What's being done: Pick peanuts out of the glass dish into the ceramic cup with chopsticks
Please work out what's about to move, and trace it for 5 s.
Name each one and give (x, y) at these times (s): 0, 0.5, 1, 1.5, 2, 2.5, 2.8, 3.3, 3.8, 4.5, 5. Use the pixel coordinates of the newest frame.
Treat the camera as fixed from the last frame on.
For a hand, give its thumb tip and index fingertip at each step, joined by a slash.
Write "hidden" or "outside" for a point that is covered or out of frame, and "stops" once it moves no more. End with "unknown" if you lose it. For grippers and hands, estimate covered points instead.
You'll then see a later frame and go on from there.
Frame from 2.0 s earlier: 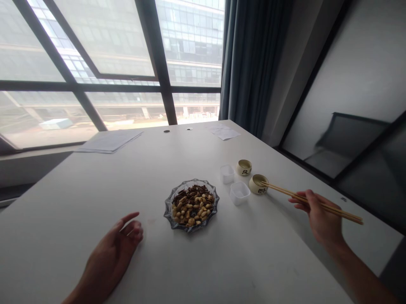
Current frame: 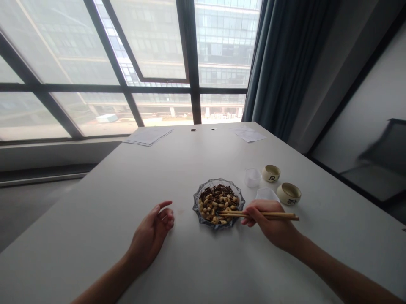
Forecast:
pair of wooden chopsticks: (259, 215) (340, 204) (357, 218) (321, 227) (256, 220) (267, 221) (334, 209) (353, 218) (355, 225) (258, 226) (243, 248)
right hand: (246, 208)/(244, 220) (332, 190)/(320, 191) (350, 202)/(339, 207) (309, 214)/(297, 215) (243, 214)/(241, 222) (256, 212)/(251, 221) (317, 193)/(309, 194) (343, 202)/(335, 207) (335, 206)/(323, 207) (242, 219)/(243, 233) (224, 234)/(230, 250)

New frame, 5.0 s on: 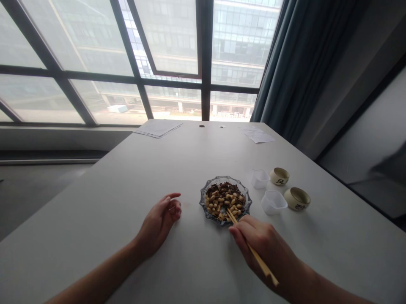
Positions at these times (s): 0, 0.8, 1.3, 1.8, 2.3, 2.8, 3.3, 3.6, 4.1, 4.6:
pair of wooden chopsticks: (251, 246) (343, 216) (383, 234) (399, 239) (388, 230) (278, 226) (266, 220) (264, 222) (266, 223) (263, 222)
right hand: (232, 230)/(237, 246) (338, 196)/(321, 204) (372, 214)/(358, 219) (381, 214)/(365, 218) (375, 208)/(360, 212) (263, 221)/(258, 230) (253, 213)/(250, 226) (250, 215)/(245, 224) (251, 216)/(249, 228) (247, 211)/(247, 227)

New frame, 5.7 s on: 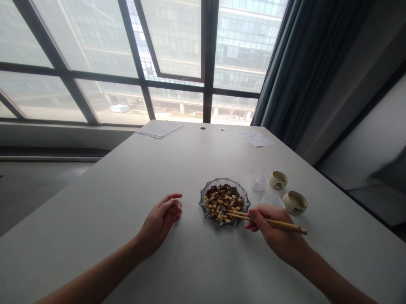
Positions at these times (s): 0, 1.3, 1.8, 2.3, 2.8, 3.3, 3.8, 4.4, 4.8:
pair of wooden chopsticks: (266, 221) (285, 225) (383, 230) (380, 237) (267, 217) (263, 214) (266, 213) (283, 214) (359, 220)
right hand: (249, 210)/(249, 227) (273, 215)/(264, 220) (377, 212)/(360, 216) (370, 218)/(353, 220) (256, 211)/(252, 223) (253, 206)/(246, 215) (257, 206)/(250, 212) (278, 201)/(267, 208) (372, 209)/(356, 214)

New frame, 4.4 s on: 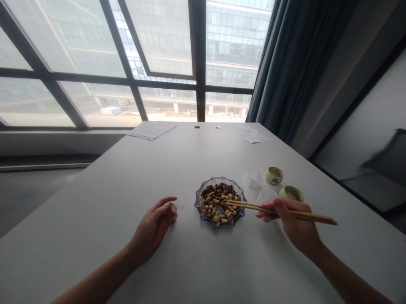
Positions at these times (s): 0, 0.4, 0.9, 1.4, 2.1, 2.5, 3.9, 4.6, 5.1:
pair of wooden chopsticks: (278, 212) (353, 212) (358, 226) (309, 219) (267, 215) (269, 217) (339, 217) (260, 210) (261, 213)
right hand: (272, 199)/(262, 206) (365, 201)/(350, 206) (353, 210)/(341, 213) (303, 203)/(288, 210) (257, 203)/(254, 213) (261, 203)/(256, 214) (323, 201)/(310, 203) (241, 204)/(248, 223) (241, 207)/(248, 228)

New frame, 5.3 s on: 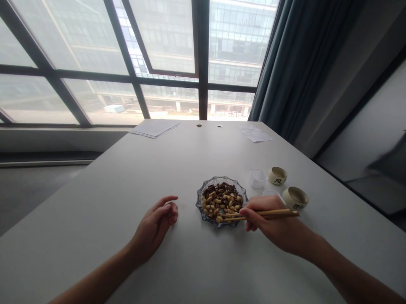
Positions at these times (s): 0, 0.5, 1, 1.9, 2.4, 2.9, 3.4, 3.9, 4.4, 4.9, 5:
pair of wooden chopsticks: (261, 215) (264, 214) (256, 221) (250, 225) (291, 221) (262, 223) (262, 212) (286, 216) (375, 215) (405, 231) (391, 227)
right hand: (240, 209)/(249, 231) (244, 207)/(248, 227) (234, 213)/(246, 234) (229, 215)/(241, 237) (267, 208)/(263, 221) (240, 217)/(247, 234) (242, 205)/(246, 221) (265, 204)/(262, 216) (355, 196)/(350, 203) (381, 207)/(373, 212) (375, 205)/(365, 209)

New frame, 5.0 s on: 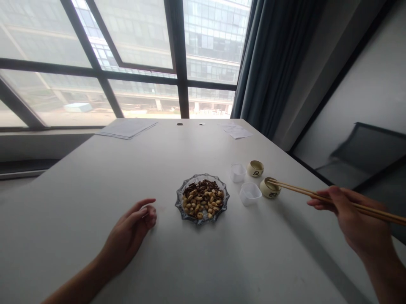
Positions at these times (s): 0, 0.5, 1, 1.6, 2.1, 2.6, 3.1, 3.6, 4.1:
pair of wooden chopsticks: (336, 202) (228, 211) (234, 208) (233, 210) (231, 198) (242, 190) (323, 190) (333, 199) (236, 210)
right hand: (325, 186)/(320, 190) (214, 216)/(213, 222) (219, 211)/(219, 220) (217, 212)/(217, 221) (220, 196)/(219, 207) (237, 178)/(232, 190) (326, 179)/(316, 186) (332, 187)/(322, 191) (224, 210)/(219, 219)

